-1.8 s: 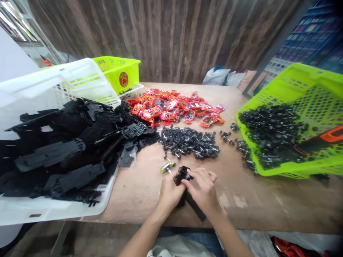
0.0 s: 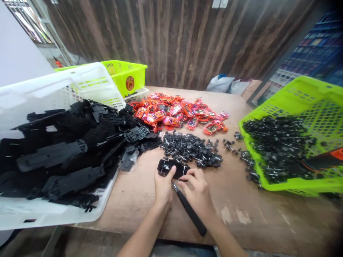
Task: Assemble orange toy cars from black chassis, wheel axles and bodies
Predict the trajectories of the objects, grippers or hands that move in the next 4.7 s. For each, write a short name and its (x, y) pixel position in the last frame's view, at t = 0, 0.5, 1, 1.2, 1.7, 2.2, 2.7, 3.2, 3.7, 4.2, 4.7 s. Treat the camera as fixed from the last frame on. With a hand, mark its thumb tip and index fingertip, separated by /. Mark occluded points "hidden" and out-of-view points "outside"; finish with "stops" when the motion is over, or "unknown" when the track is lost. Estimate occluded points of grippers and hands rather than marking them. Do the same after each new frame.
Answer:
black car chassis: (173, 170) (170, 178) (174, 178) (179, 185) (179, 186) (169, 193) (158, 201) (158, 207) (162, 203) (166, 199) (170, 209)
orange car body: (214, 128) (221, 127) (209, 200) (212, 199) (189, 191) (163, 208) (161, 199) (163, 204) (164, 202) (168, 194) (167, 208)
axle with black wheels: (163, 168) (159, 171) (167, 167) (174, 173) (166, 180) (158, 187) (149, 195) (149, 199) hidden hidden hidden
axle with black wheels: (184, 171) (177, 183) (178, 185) (182, 194) hidden hidden hidden hidden hidden hidden hidden
left hand: (175, 166)/(168, 162) (168, 172)/(161, 166) (170, 173)/(165, 165) (177, 180)/(172, 169) (183, 190)/(181, 177) (163, 213)/(160, 196) (156, 195)/(152, 181) (159, 198)/(158, 198) (163, 208)/(161, 195) (166, 196)/(165, 194) (169, 199)/(167, 197)
right hand: (183, 181)/(181, 182) (207, 117)/(211, 116) (208, 199)/(209, 186) (203, 199)/(208, 187) (182, 197)/(190, 177) (159, 201)/(160, 191) (166, 202)/(163, 195) (167, 205)/(166, 202) (173, 203)/(169, 196) (175, 199)/(170, 195) (179, 188)/(178, 194)

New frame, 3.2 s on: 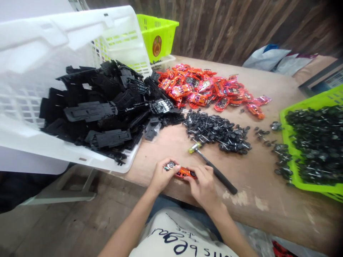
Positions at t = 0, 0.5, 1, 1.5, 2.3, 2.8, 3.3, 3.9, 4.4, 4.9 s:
black car chassis: (178, 173) (182, 171) (186, 169) (190, 178) (186, 163) (190, 162) (191, 164) hidden hidden hidden
orange car body: (182, 172) (184, 171) (188, 166) (187, 177) (184, 170) (190, 166) (186, 166) (206, 179) (261, 185) (255, 181)
small black-handled mallet: (213, 168) (213, 168) (213, 168) (213, 168) (226, 185) (227, 187) stops
small clear plastic bag: (152, 129) (152, 129) (152, 129) (152, 129) (152, 129) (152, 129) (152, 129) (152, 129) (154, 126) (171, 118)
left hand: (180, 166)/(179, 166) (183, 175)/(181, 164) (186, 167)/(186, 164) (191, 169)/(188, 167) (183, 158)/(180, 154) (193, 165)/(185, 153) (193, 165)/(183, 143) (201, 183)/(214, 175) (157, 138)/(153, 129) (170, 126)/(173, 122)
right hand: (188, 174)/(186, 171) (193, 173)/(189, 167) (194, 170)/(190, 166) (201, 162)/(197, 168) (225, 193)/(226, 186) (196, 171)/(194, 163) (192, 178)/(193, 175) (214, 186)/(209, 175) (270, 202)/(270, 195) (182, 176)/(173, 164)

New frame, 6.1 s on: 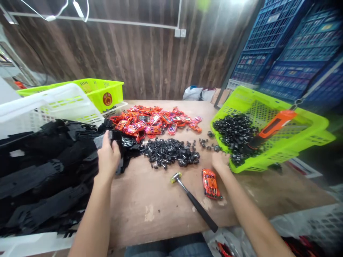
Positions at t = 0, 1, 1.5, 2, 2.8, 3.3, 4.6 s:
black car chassis: (114, 146) outside (130, 219) (157, 206) (141, 203) (144, 204) (159, 200)
left hand: (113, 141)/(106, 131) (109, 250)/(114, 249) (129, 208)/(134, 207) (162, 198)/(157, 194) (143, 195)/(140, 192) (149, 197)/(146, 198) (160, 191)/(160, 188)

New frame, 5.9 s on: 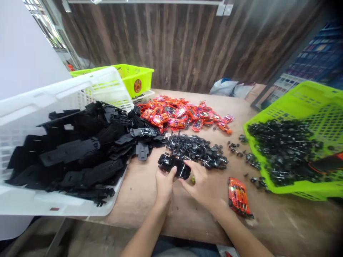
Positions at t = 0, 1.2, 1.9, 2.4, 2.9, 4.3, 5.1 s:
black car chassis: (174, 167) (177, 170) (176, 186) (175, 189) hidden (183, 201) (184, 195)
orange car body: (224, 128) (224, 135) (190, 185) (187, 188) (186, 201) (183, 193) (185, 187)
axle with black wheels: (166, 162) (171, 163) hidden hidden hidden (172, 196) hidden
axle with black wheels: (182, 171) (182, 177) hidden hidden hidden (195, 204) hidden
left hand: (177, 165)/(169, 159) (175, 169)/(170, 161) (178, 186)/(176, 175) (186, 195)/(179, 179) (184, 210)/(179, 191) (178, 203)/(176, 192) (182, 194)/(181, 189)
right hand: (183, 179)/(184, 161) (216, 143)/(221, 138) (181, 198)/(185, 182) (182, 202)/(185, 182) (181, 198)/(182, 188) (193, 192)/(187, 191) (190, 194)/(188, 189)

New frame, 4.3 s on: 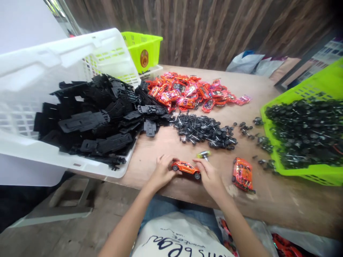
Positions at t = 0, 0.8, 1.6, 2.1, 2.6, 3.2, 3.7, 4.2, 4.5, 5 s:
small black-handled mallet: (207, 161) (207, 161) (221, 181) (218, 175) (210, 174) stops
black car chassis: (185, 172) (187, 168) (187, 164) (191, 156) hidden hidden hidden hidden hidden hidden
orange car body: (186, 168) (188, 163) (185, 171) (185, 153) (200, 165) (228, 165) stops
black car chassis: (150, 128) (150, 128) (150, 128) (150, 128) (150, 128) (146, 125) (161, 144) (161, 158) (169, 167) (179, 167)
axle with black wheels: hidden hidden hidden hidden hidden hidden (259, 156) (190, 166) (189, 162) (183, 156)
left hand: (181, 173)/(180, 165) (185, 167)/(184, 163) (184, 162)/(180, 155) (188, 162)/(184, 145) (192, 167)/(202, 161) (154, 129)/(152, 123) (158, 129)/(156, 131) (165, 153)/(158, 147) (173, 163)/(171, 162) (181, 165)/(182, 164)
right hand: (196, 165)/(190, 164) (193, 167)/(191, 164) (224, 191)/(223, 192) (218, 183)/(216, 179) (204, 168)/(200, 161) (244, 174)/(238, 169) (256, 156)/(255, 156) (191, 167)/(195, 166) (184, 163)/(187, 161) (184, 162)/(185, 156)

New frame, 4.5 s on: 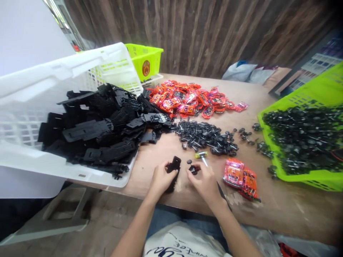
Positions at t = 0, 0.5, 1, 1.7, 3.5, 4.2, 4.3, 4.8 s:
black car chassis: (173, 174) (183, 173) (185, 169) (183, 165) (172, 156) (176, 170) (179, 174) (184, 171)
orange car body: hidden hidden hidden hidden (225, 117) (197, 171) (190, 172) (193, 172)
axle with black wheels: (193, 169) (188, 163) (188, 157) (182, 151) (165, 149) (172, 160) hidden hidden
axle with black wheels: hidden hidden hidden (232, 145) (177, 163) (179, 178) hidden hidden
left hand: (177, 170)/(174, 169) (185, 172)/(186, 171) (189, 167)/(188, 167) (190, 159)/(184, 155) (173, 152)/(164, 147) (173, 168)/(169, 157) (181, 172)/(177, 159) (191, 174)/(189, 161)
right hand: (188, 170)/(191, 168) (189, 169)/(189, 163) (193, 162)/(192, 158) (235, 148)/(238, 148) (227, 117)/(224, 116) (192, 177)/(197, 168) (188, 177)/(193, 169) (192, 179)/(196, 168)

